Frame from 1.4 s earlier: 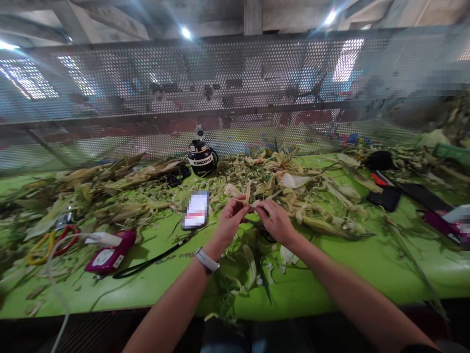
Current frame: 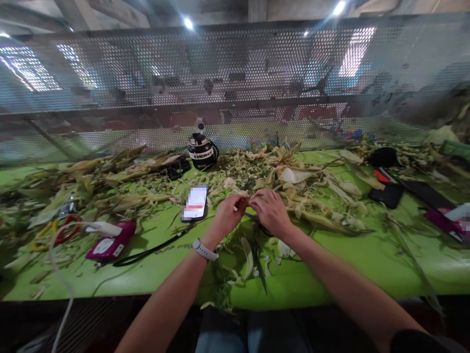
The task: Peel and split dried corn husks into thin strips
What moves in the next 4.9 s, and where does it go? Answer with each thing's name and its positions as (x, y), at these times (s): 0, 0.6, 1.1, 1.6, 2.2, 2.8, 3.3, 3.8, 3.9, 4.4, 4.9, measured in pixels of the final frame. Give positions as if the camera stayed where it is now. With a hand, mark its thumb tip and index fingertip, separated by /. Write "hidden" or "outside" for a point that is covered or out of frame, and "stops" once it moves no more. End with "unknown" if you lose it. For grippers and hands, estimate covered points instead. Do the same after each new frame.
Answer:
left hand: (248, 203)/(250, 203) (250, 204)/(252, 198) (253, 200)/(250, 200) (249, 196)/(247, 200) (251, 199)/(249, 199) (246, 197)/(241, 194) (254, 204)/(253, 204) (254, 204)/(253, 202) (254, 204)/(252, 203) (249, 200)/(247, 197) (249, 203)/(247, 200)
right hand: (251, 205)/(250, 206) (254, 201)/(256, 203) (253, 203)/(254, 205) (253, 203)/(256, 205) (254, 201)/(256, 204) (253, 204)/(252, 203) (256, 201)/(253, 202) (256, 201)/(257, 203) (256, 201)/(257, 202) (261, 196)/(258, 194) (253, 201)/(251, 202)

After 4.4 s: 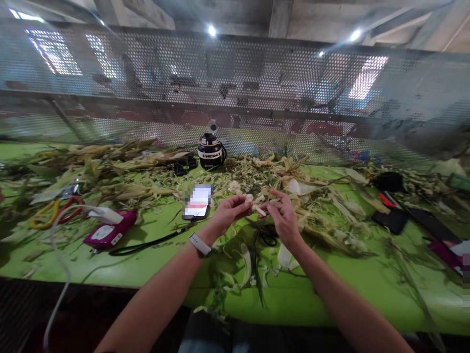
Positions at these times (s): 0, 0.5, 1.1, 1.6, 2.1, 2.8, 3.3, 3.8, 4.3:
right hand: (266, 204)/(263, 201) (258, 207)/(255, 208) (259, 204)/(258, 205) (259, 206)/(257, 206) (259, 205)/(258, 205) (260, 209)/(258, 209) (261, 211)/(260, 201) (259, 211)/(261, 201) (254, 212)/(259, 214)

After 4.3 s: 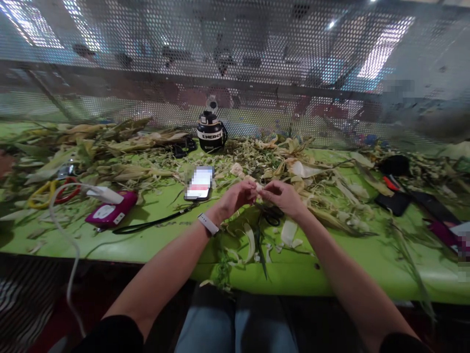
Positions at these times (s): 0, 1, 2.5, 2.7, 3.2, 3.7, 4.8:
left hand: (256, 188)/(254, 191) (250, 176)/(244, 188) (265, 188)/(258, 198) (270, 194)/(260, 204) (265, 190)/(265, 190) (264, 189)/(265, 177) (261, 192)/(267, 183)
right hand: (258, 193)/(263, 196) (256, 191)/(263, 202) (267, 184)/(271, 201) (267, 185)/(272, 199) (272, 181)/(273, 193) (261, 189)/(262, 194) (262, 188)/(262, 190)

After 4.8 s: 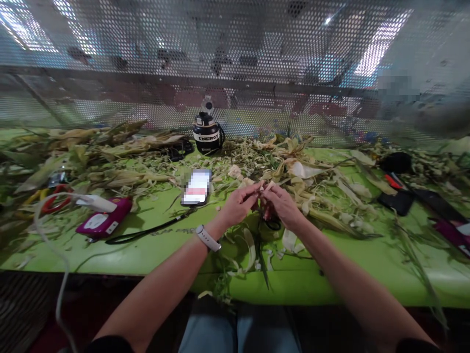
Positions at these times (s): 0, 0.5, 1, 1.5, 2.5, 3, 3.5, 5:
left hand: (260, 196)/(267, 186) (261, 192)/(261, 192) (259, 193)/(260, 192) (254, 195)/(255, 196) (260, 194)/(257, 205) (265, 197)/(260, 208) (269, 200)/(262, 210) (267, 195)/(263, 205)

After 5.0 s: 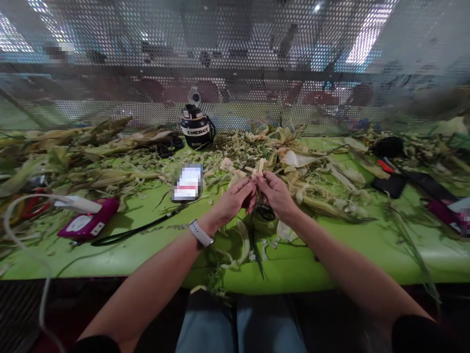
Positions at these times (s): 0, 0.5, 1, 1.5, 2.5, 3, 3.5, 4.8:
small pale corn husk piece: (258, 172) (263, 171) (253, 172) (250, 171) (252, 172) (252, 180) (258, 190) (256, 189)
left hand: (259, 184)/(255, 194) (263, 193)/(260, 204) (252, 179)/(251, 180) (251, 179)/(251, 178) (253, 176)/(248, 182) (254, 178)/(247, 190) (268, 201)/(266, 209) (264, 196)/(262, 206)
right hand: (255, 178)/(255, 182) (264, 172)/(262, 178) (255, 177)/(247, 172) (259, 175)/(254, 173) (255, 183)/(261, 194) (253, 185)/(258, 196) (261, 177)/(257, 189) (253, 183)/(253, 185)

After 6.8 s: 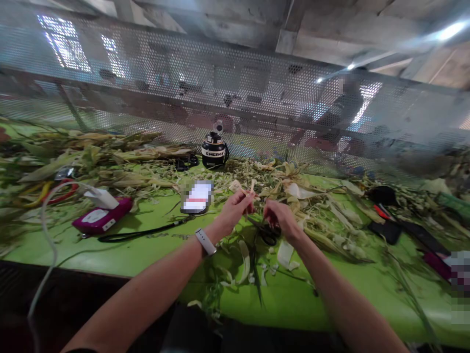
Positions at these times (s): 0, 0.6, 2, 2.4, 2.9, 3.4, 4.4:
small pale corn husk piece: (253, 191) (258, 198) (257, 202) (256, 206) (260, 197) (263, 206) (268, 222)
left hand: (258, 196)/(255, 202) (261, 201)/(255, 208) (261, 209)/(256, 211) (261, 208)/(258, 211) (262, 206)/(258, 198) (267, 211)/(262, 216) (264, 225)/(265, 233)
right hand: (261, 202)/(264, 220) (256, 205)/(258, 216) (261, 205)/(265, 215) (264, 202)/(267, 214) (265, 202)/(267, 213) (267, 199)/(270, 212) (268, 200)/(272, 222)

